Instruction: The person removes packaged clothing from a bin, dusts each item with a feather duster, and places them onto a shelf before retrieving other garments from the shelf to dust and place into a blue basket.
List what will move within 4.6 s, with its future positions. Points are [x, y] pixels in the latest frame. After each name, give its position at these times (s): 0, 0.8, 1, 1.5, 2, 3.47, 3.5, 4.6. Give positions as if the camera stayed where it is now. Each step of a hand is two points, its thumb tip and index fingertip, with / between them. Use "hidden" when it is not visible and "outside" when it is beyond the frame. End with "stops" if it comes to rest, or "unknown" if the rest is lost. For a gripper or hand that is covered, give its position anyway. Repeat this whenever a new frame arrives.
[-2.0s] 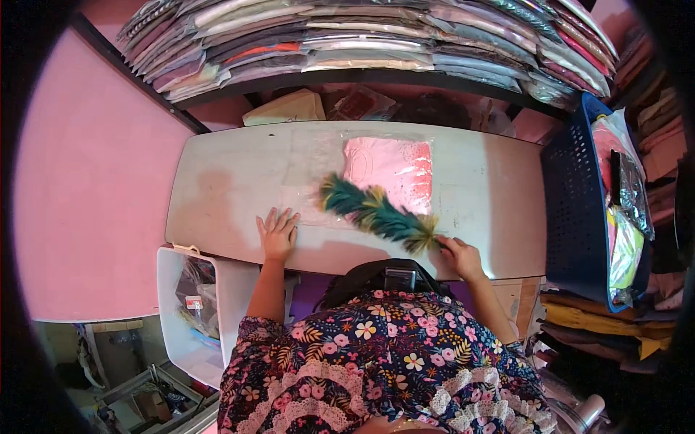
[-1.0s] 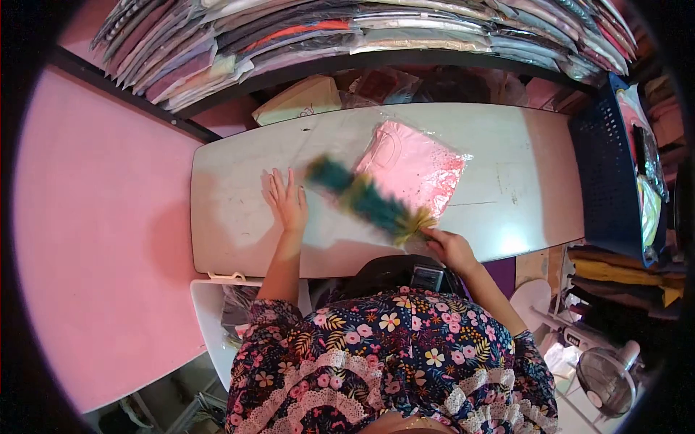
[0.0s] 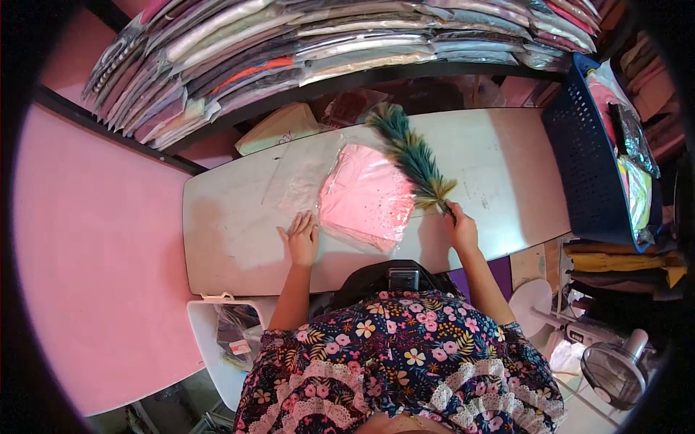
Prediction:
green and yellow feather duster: [417, 163] [508, 161] stops
light pink shirt in clear bag: [367, 197] [416, 218] [426, 220] [437, 159] [419, 206] [452, 185] [458, 185] [446, 188]
left hand: [315, 230]/[312, 215] [389, 233]/[381, 208] [367, 208]/[341, 200] [369, 187]/[366, 181] [397, 247]/[398, 248] [398, 207]/[404, 211] [400, 203]/[407, 210] [441, 190]/[426, 164]
right hand: [447, 215]/[447, 202] [515, 192]/[520, 178] [462, 167]/[464, 160] [495, 130]/[494, 128] [466, 220]/[461, 221] [502, 169]/[497, 172] [507, 160]/[502, 165] [456, 175]/[462, 151]

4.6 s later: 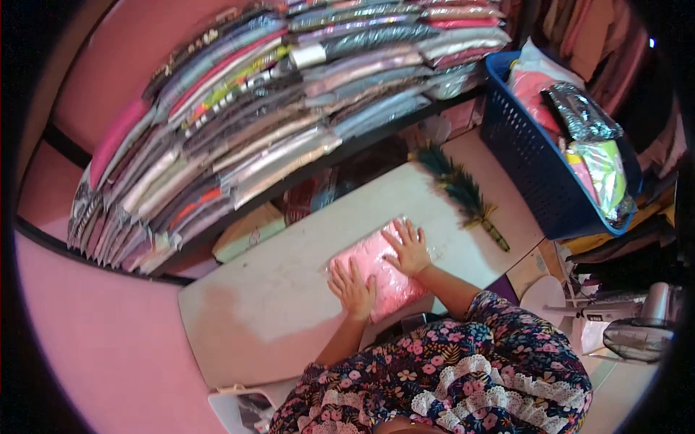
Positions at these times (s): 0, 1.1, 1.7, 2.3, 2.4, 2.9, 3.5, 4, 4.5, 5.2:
light pink shirt in clear bag: [380, 270] [485, 5] outside outside outside outside stops
peach white-collared top in clear bag: hidden hidden hidden hidden hidden [537, 152] [537, 152] [537, 152] [544, 161] [541, 41]
black garment in clear bag: [582, 114] [582, 114] [582, 114] [582, 114] [582, 114] [582, 114] [616, 138] [620, 153] stops
left hand: [373, 276]/[350, 258] [440, 55]/outside [482, 109]/[469, 75] [420, 226]/[392, 220] [415, 254]/[381, 263] unknown
right hand: [384, 257]/[384, 232] outside outside outside outside [547, 69]/[541, 67] [608, 120]/[604, 114] [602, 142]/[592, 122] [588, 136]/[581, 123] [618, 41]/[619, 36]

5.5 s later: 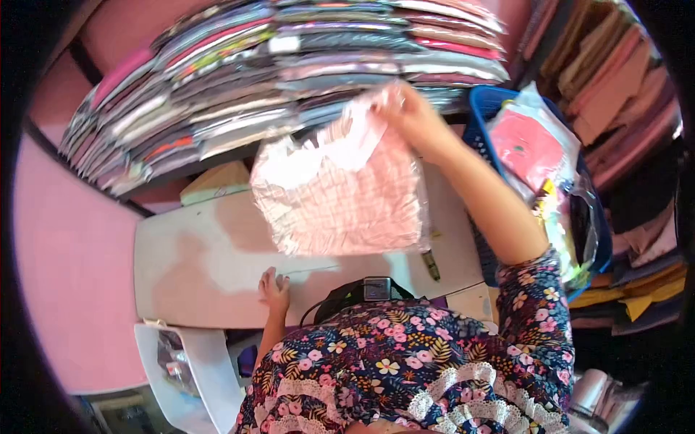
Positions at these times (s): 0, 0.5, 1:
green and yellow feather duster: [426, 247] [348, 222] [222, 280]
peach white-collared top in clear bag: [342, 184] [285, 259] [271, 251]
left hand: [287, 280]/[272, 268] [229, 292]/[227, 287] [207, 280]/[207, 279]
right hand: [374, 110]/[378, 95] [363, 270]/[379, 253] [277, 304]/[273, 293]

